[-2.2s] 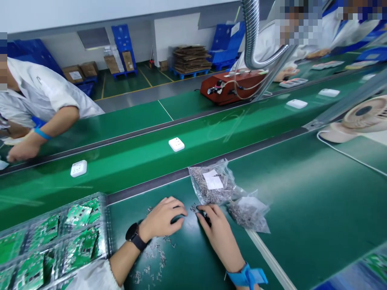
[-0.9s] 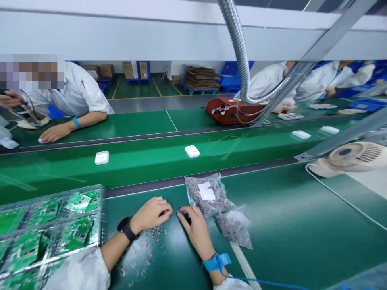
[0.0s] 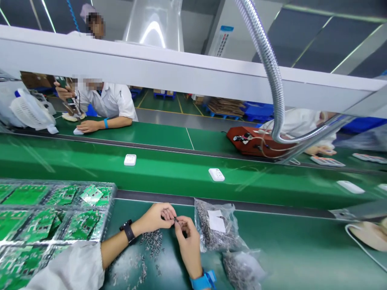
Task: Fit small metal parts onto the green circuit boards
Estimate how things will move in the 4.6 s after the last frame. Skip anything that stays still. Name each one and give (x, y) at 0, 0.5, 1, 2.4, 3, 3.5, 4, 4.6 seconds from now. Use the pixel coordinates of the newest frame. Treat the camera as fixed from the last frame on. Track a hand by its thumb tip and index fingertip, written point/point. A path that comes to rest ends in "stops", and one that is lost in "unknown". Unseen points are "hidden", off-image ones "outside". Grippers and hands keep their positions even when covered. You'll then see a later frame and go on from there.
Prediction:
left hand: (174, 223)/(176, 217) (177, 218)/(179, 218) (178, 218)/(181, 217) (177, 213)/(175, 216) (178, 215)/(180, 215) (178, 216)/(179, 216) (176, 218)/(179, 218) (176, 219)/(178, 224)

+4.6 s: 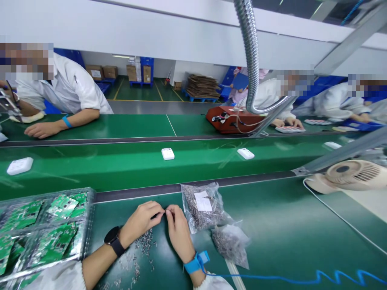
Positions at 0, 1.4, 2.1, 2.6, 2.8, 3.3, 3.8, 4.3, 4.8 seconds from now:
left hand: (163, 212)/(166, 216) (162, 210)/(164, 211) (163, 211)/(164, 211) (165, 213)/(166, 218) (164, 215)/(166, 220) (162, 210)/(163, 212) (163, 209)/(163, 207) (164, 212)/(164, 208) (163, 210)/(164, 210)
right hand: (169, 209)/(166, 213) (166, 211)/(165, 211) (167, 212)/(165, 214) (166, 213)/(168, 215) (167, 214)/(168, 217) (167, 218)/(169, 220) (164, 214)/(164, 208) stops

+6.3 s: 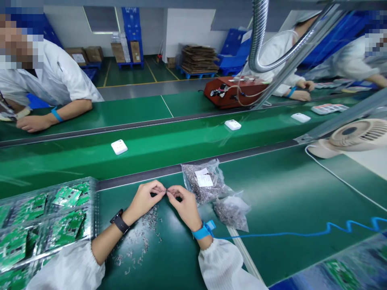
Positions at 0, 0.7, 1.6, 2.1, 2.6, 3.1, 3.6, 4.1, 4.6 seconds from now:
right hand: (168, 192)/(167, 191) (170, 192)/(168, 191) (169, 191)/(167, 191) (170, 192)/(168, 197) (170, 193)/(176, 203) (169, 194)/(166, 192) (171, 193)/(168, 196) (173, 194)/(172, 197) (171, 195)/(170, 199)

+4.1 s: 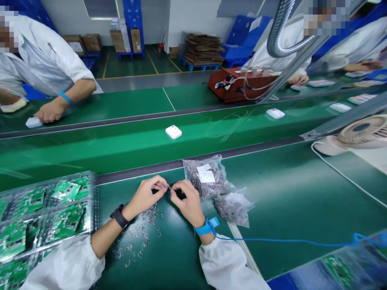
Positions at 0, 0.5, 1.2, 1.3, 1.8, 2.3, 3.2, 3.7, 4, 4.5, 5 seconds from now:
left hand: (167, 188)/(168, 187) (166, 188)/(164, 188) (163, 190)/(159, 192) (163, 190)/(159, 194) (166, 188)/(161, 188) (165, 189)/(161, 187) (165, 190)/(160, 193) (166, 194)/(160, 196) (167, 193)/(161, 198) (165, 190)/(162, 196) (165, 195)/(161, 192)
right hand: (174, 189)/(173, 193) (172, 191)/(171, 194) (169, 191)/(169, 195) (169, 191)/(169, 195) (170, 190)/(169, 192) (169, 191)/(169, 195) (170, 191)/(170, 196) (171, 195)/(172, 202) (172, 194)/(175, 199) (170, 191)/(167, 191) (170, 194)/(165, 196)

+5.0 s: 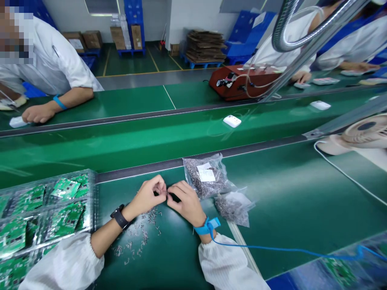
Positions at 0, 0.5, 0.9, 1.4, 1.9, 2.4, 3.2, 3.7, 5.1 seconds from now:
left hand: (165, 194)/(161, 191) (164, 192)/(156, 188) (165, 190)/(154, 194) (164, 190)/(155, 193) (164, 190)/(155, 193) (164, 190)/(153, 190) (165, 189)/(152, 191) (166, 191)/(157, 201) (162, 189)/(157, 193)
right hand: (169, 193)/(165, 195) (169, 193)/(168, 194) (168, 190)/(168, 194) (169, 191)/(169, 195) (170, 190)/(168, 194) (168, 191)/(165, 195) (168, 192)/(168, 195) (169, 191)/(173, 195) (168, 190)/(168, 184)

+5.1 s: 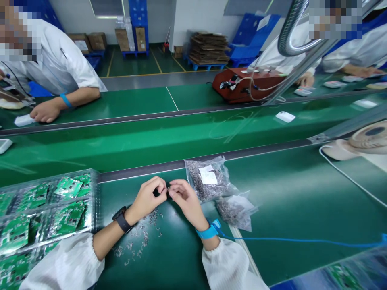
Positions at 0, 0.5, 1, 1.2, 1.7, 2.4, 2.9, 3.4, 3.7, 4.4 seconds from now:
left hand: (164, 190)/(158, 194) (167, 191)/(159, 192) (169, 192)/(158, 190) (166, 191)/(157, 193) (165, 193)/(158, 198) (166, 191)/(156, 191) (168, 194)/(158, 201) (167, 191)/(157, 197) (168, 197)/(160, 205) (168, 190)/(162, 190)
right hand: (170, 191)/(170, 185) (171, 191)/(169, 190) (172, 192)/(168, 193) (171, 190)/(169, 190) (172, 191)/(169, 192) (170, 191)/(166, 193) (173, 187)/(174, 202) (170, 191)/(168, 196) (171, 188)/(174, 202) (171, 193)/(170, 192)

